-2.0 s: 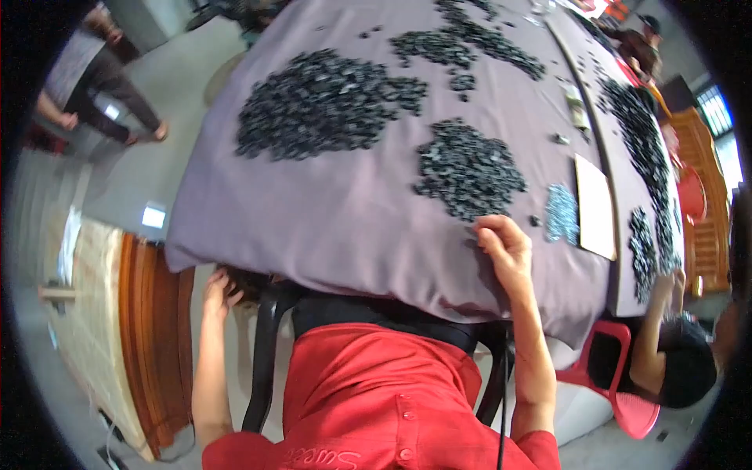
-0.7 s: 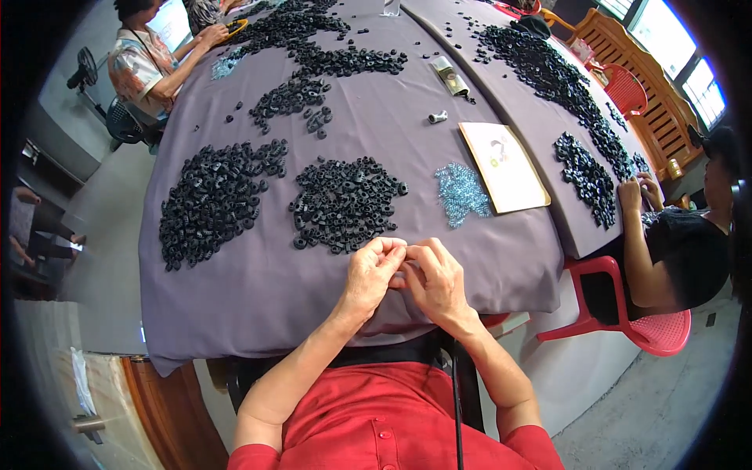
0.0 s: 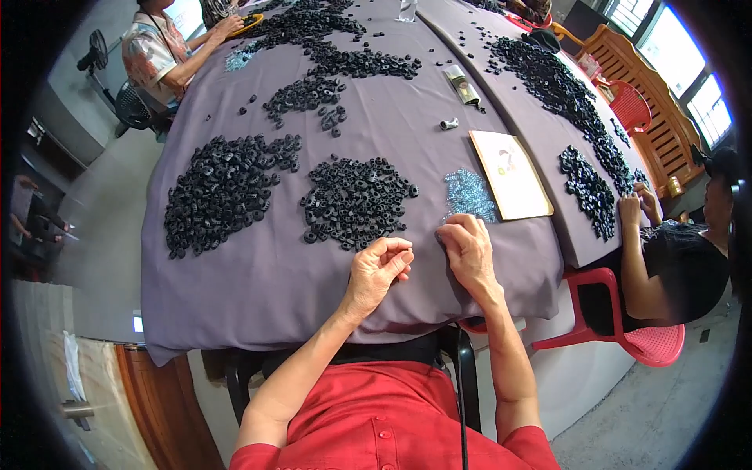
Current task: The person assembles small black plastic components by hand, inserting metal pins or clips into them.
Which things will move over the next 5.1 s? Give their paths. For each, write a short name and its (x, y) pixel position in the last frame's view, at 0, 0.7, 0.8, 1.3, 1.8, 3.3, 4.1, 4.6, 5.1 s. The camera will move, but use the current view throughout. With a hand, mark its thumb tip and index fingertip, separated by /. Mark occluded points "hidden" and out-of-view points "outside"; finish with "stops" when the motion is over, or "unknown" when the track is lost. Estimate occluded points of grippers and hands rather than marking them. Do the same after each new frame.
black plastic housing: hidden hidden hidden hidden hidden (398, 249) (384, 247) (374, 246) (379, 250)
left hand: (410, 253)/(411, 248) (410, 256)/(412, 248) (410, 255)/(412, 247) (399, 240)/(405, 238) (398, 236)/(404, 244) (390, 231)/(407, 232) (394, 243)/(394, 237) (367, 240)/(373, 242) (368, 242)/(379, 237)
right hand: (452, 237)/(448, 230) (443, 238)/(438, 224) (450, 236)/(446, 221) (429, 231)/(428, 223) (410, 241)/(409, 237) (414, 243)/(411, 241) (408, 255)/(409, 253) (418, 232)/(421, 229) (407, 228)/(410, 223)

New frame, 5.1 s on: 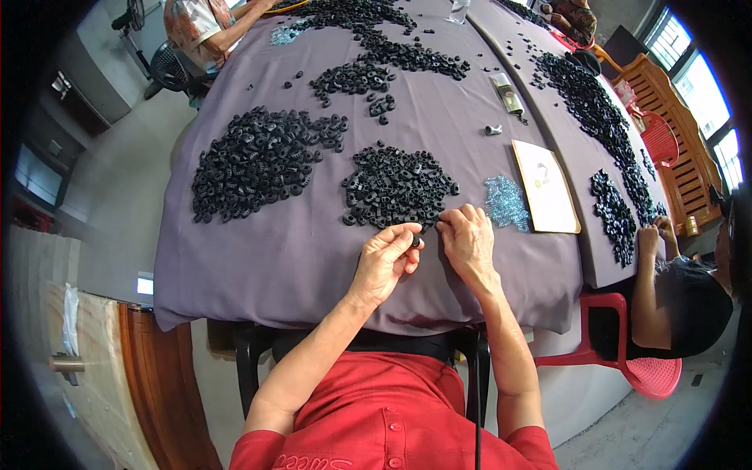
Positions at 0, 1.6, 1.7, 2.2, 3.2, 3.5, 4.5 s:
black plastic housing: (416, 241) (420, 244) (421, 245) (420, 244) (418, 249) (417, 248) (422, 255)
small black plastic clip: (438, 221) (427, 247) (428, 248) (426, 246) (421, 252) (421, 251) hidden
left hand: (406, 231)/(417, 228) (414, 236)/(418, 235) (415, 237)/(419, 236) (414, 238)/(416, 233) (415, 242)/(416, 233) (413, 242)/(418, 232) (419, 246)/(422, 231)
right hand: (443, 224)/(447, 219) (431, 249)/(432, 247) (430, 248)/(432, 247) (431, 247)/(428, 251) (427, 251)/(428, 257) (422, 258)/(426, 261) (414, 265)/(418, 244)

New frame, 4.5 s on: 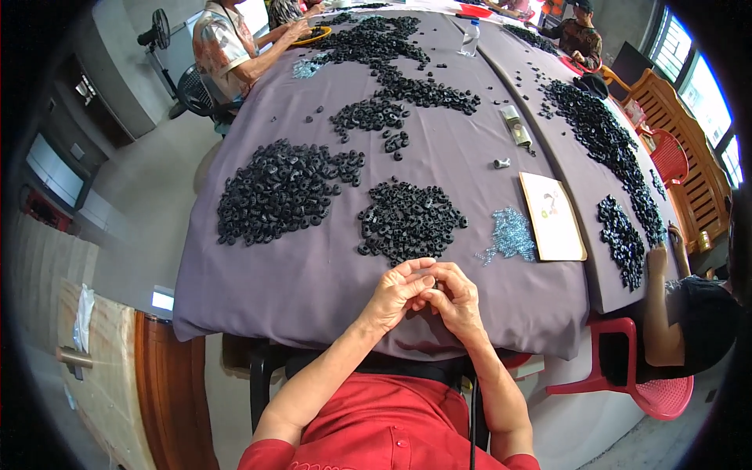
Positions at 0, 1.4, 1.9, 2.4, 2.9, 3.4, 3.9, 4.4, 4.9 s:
black plastic housing: (432, 283) (168, 302) hidden hidden hidden hidden hidden hidden hidden
black plastic housing: hidden hidden hidden hidden hidden hidden (448, 236) (439, 275) (439, 288)
left hand: (430, 275)/(433, 261) (163, 297)/(167, 290) (222, 334)/(220, 331) (229, 346)/(228, 355) (393, 306)/(386, 309) (428, 291)/(425, 288) (431, 282)/(431, 282) (436, 272)/(438, 274) (438, 279)/(440, 278)
right hand: (425, 292)/(429, 273) (443, 276)/(439, 265) (440, 281)/(437, 271) (468, 277)/(467, 271) (440, 263)/(440, 253) (454, 261)/(455, 243) (459, 240)/(453, 230) (453, 284)/(453, 275) (492, 266)/(488, 260)

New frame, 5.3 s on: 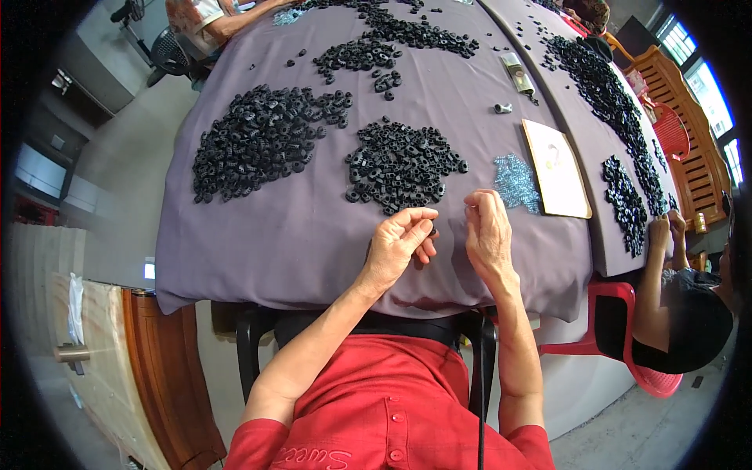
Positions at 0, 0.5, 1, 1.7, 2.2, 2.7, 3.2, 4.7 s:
black plastic housing: (432, 231) (439, 221) (434, 236) (432, 231) (434, 226) (440, 230) (415, 225) (406, 218)
left hand: (428, 222)/(435, 216) (433, 218)/(437, 219) (438, 217)/(438, 224) (435, 216)/(435, 223) (439, 229)/(431, 219) (441, 237)/(440, 222) (416, 228)/(415, 218) (403, 221)/(406, 212)
right hand: (473, 210)/(473, 202) (446, 222)/(442, 215) (446, 232)/(450, 219) (453, 228)/(455, 217) (448, 226)/(448, 222) (455, 231)/(453, 224) (425, 242)/(423, 223) (436, 178)/(437, 170)

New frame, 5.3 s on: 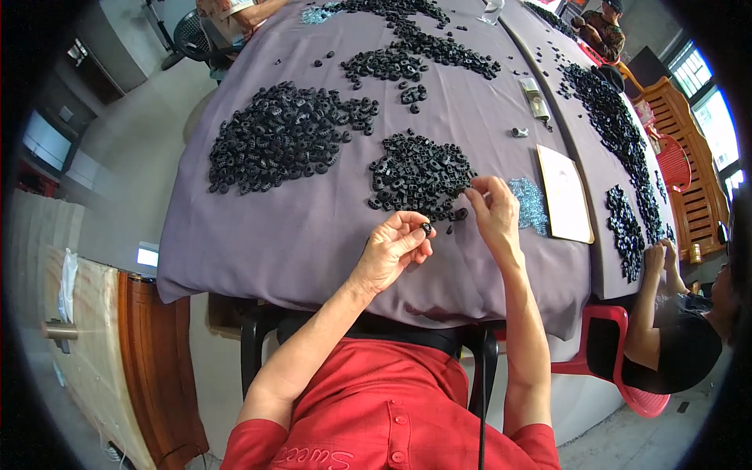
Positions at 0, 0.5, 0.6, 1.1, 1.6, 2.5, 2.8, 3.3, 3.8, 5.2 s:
black plastic housing: (425, 228) (428, 231) (427, 233) (432, 233) (430, 234) (430, 240) (431, 240) (431, 246) (433, 244) (426, 244)
small black plastic clip: (449, 229) (450, 229) (449, 230) (440, 237) (435, 238) (434, 242) (435, 242) (434, 249) (436, 248) (428, 248)
right hand: (472, 190)/(476, 185) (454, 233)/(454, 225) (453, 234)/(452, 224) (441, 240)/(440, 234) (440, 238)/(438, 251) (438, 238)/(438, 250) (436, 240)/(435, 250) (423, 260)/(429, 231) (424, 258)/(429, 233) (499, 217)/(499, 215)

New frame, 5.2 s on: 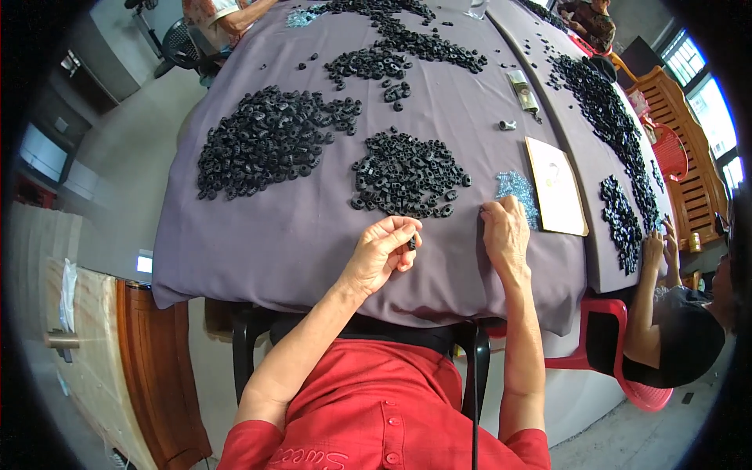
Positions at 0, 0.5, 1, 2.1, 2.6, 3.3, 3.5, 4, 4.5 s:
black plastic housing: hidden hidden hidden (429, 236) (431, 239) (413, 231) stops
small black plastic clip: hidden hidden hidden hidden hidden hidden (438, 212) (439, 235) (429, 237)
tiny blue metal spring: (483, 207) (467, 213) hidden (434, 240) hidden hidden hidden hidden hidden
left hand: (410, 225)/(417, 227) (431, 212)/(423, 217) (452, 212)/(440, 204) (424, 223)/(426, 226) (428, 228)/(426, 235) (408, 220)/(409, 223) (410, 222)/(416, 221) stops
right hand: (488, 212)/(488, 209) (469, 219)/(472, 212) (472, 217)/(472, 209) (436, 245)/(440, 238) (436, 246)/(443, 236) (440, 229)/(445, 221) (441, 217)/(447, 212) (441, 236)/(439, 233) (432, 240)/(432, 233)

